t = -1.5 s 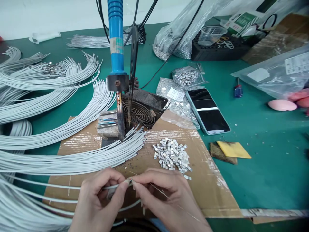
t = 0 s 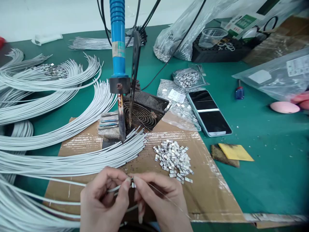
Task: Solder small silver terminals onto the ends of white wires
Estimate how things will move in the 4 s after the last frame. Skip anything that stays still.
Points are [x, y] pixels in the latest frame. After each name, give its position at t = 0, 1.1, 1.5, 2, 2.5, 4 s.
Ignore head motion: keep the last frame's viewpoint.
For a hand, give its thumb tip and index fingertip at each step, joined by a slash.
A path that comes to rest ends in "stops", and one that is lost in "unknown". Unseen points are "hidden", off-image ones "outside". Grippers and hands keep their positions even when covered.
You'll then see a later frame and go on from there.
thin solder wire: [164, 195] [167, 187] [164, 192] [161, 192] [154, 202] [166, 195]
small silver terminal: [133, 184] [133, 177] [130, 179] [130, 178] [129, 176] [132, 174]
left hand: [127, 178]/[125, 185] [126, 172]/[122, 180] [123, 173]/[121, 184] [126, 173]/[122, 182] [134, 174]/[122, 181] [131, 177]/[126, 181]
right hand: [132, 176]/[127, 181] [132, 171]/[128, 169] [128, 173]/[125, 174] [130, 171]/[126, 174] [134, 181]/[125, 179] [135, 172]/[130, 167]

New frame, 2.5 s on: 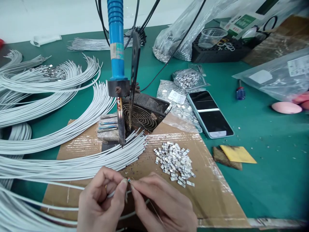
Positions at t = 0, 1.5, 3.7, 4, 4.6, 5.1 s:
thin solder wire: [155, 209] [168, 202] hidden [151, 174] [153, 176] [154, 173]
white wire: [71, 186] [72, 186] [68, 174] [68, 173] [68, 174] [70, 174]
small silver terminal: [129, 181] [132, 179] [125, 149] stops
left hand: [134, 179]/[122, 186] [131, 181]/[127, 186] [118, 150]/[118, 153] stops
right hand: [135, 186]/[125, 185] [135, 176]/[130, 172] unknown

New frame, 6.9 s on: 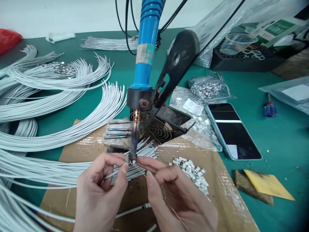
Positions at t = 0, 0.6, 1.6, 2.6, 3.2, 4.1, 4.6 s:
right hand: [147, 170]/[151, 191] [147, 171]/[150, 190] [146, 171]/[149, 192] [146, 170]/[148, 190] [144, 171]/[146, 189] [144, 171]/[146, 187] [147, 171]/[148, 189]

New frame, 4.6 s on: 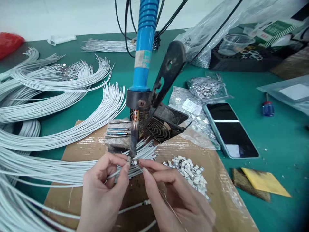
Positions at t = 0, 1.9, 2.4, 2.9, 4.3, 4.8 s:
yellow sponge: [265, 182] [265, 182] [259, 180] [185, 181] [157, 176] [286, 196]
thin solder wire: [167, 202] outside hidden hidden hidden hidden
white wire: [73, 186] [66, 223] hidden hidden hidden hidden
small silver terminal: [135, 163] [136, 191] hidden hidden hidden hidden
left hand: [131, 166]/[129, 170] [122, 209]/[121, 207] unknown
right hand: [146, 169]/[147, 185] [299, 225]/[213, 200] [270, 177]/[290, 191] [196, 184]/[207, 181] [163, 174]/[163, 168] unknown

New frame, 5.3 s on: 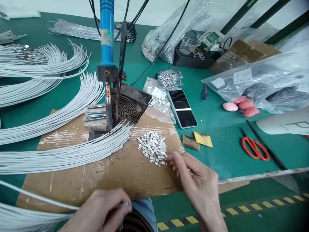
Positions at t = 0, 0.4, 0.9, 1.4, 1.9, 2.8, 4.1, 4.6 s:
red-handled scissors: [253, 146] [253, 146] [253, 146] [253, 146] [253, 146] [253, 146] [201, 186] [132, 202]
thin solder wire: hidden hidden [170, 176] [140, 183] [140, 181] [140, 188] hidden [154, 211]
white wire: [65, 206] [50, 201] [46, 201] [45, 201] [47, 201] [52, 193] [46, 203] [46, 204]
small silver terminal: hidden [161, 158] [146, 165] [112, 173] [116, 178] [116, 181] [125, 159] [125, 159]
left hand: [126, 203]/[126, 219] [116, 169]/[113, 176] [113, 167]/[113, 166] [116, 170]/[110, 187] [118, 174]/[109, 185] [119, 173]/[116, 190] [118, 174]/[115, 185] [118, 183]/[113, 189]
right hand: [175, 153]/[168, 161] [165, 161]/[163, 159] [147, 161]/[144, 159] [113, 174]/[106, 173] [115, 176]/[108, 177] [117, 176]/[113, 184] [178, 173]/[189, 183] [126, 191]/[142, 204]

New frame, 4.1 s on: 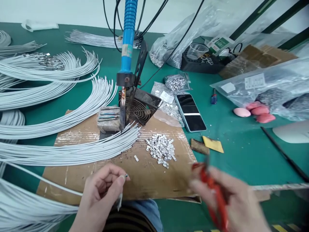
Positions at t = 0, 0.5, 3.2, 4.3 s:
red-handled scissors: [212, 190] [142, 200] [155, 180] [152, 212]
thin solder wire: hidden [164, 210] [170, 198] hidden
white wire: [69, 190] [68, 192] [51, 180] [73, 173]
left hand: [131, 170]/[126, 182] [131, 179]/[125, 186] [106, 166]/[110, 166] [113, 170]/[116, 171]
right hand: [188, 176]/[199, 187] [136, 190]/[152, 202] [139, 172]/[145, 198] [140, 205]/[139, 196]

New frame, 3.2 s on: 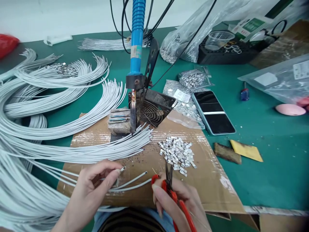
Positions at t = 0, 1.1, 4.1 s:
red-handled scissors: [171, 195] [164, 220] hidden
white wire: [68, 180] [86, 174] [82, 182]
left hand: [117, 170]/[122, 169] [125, 174]/[128, 175] [129, 177]/[129, 179]
right hand: [153, 179]/[160, 209] [155, 213]/[154, 202] unknown

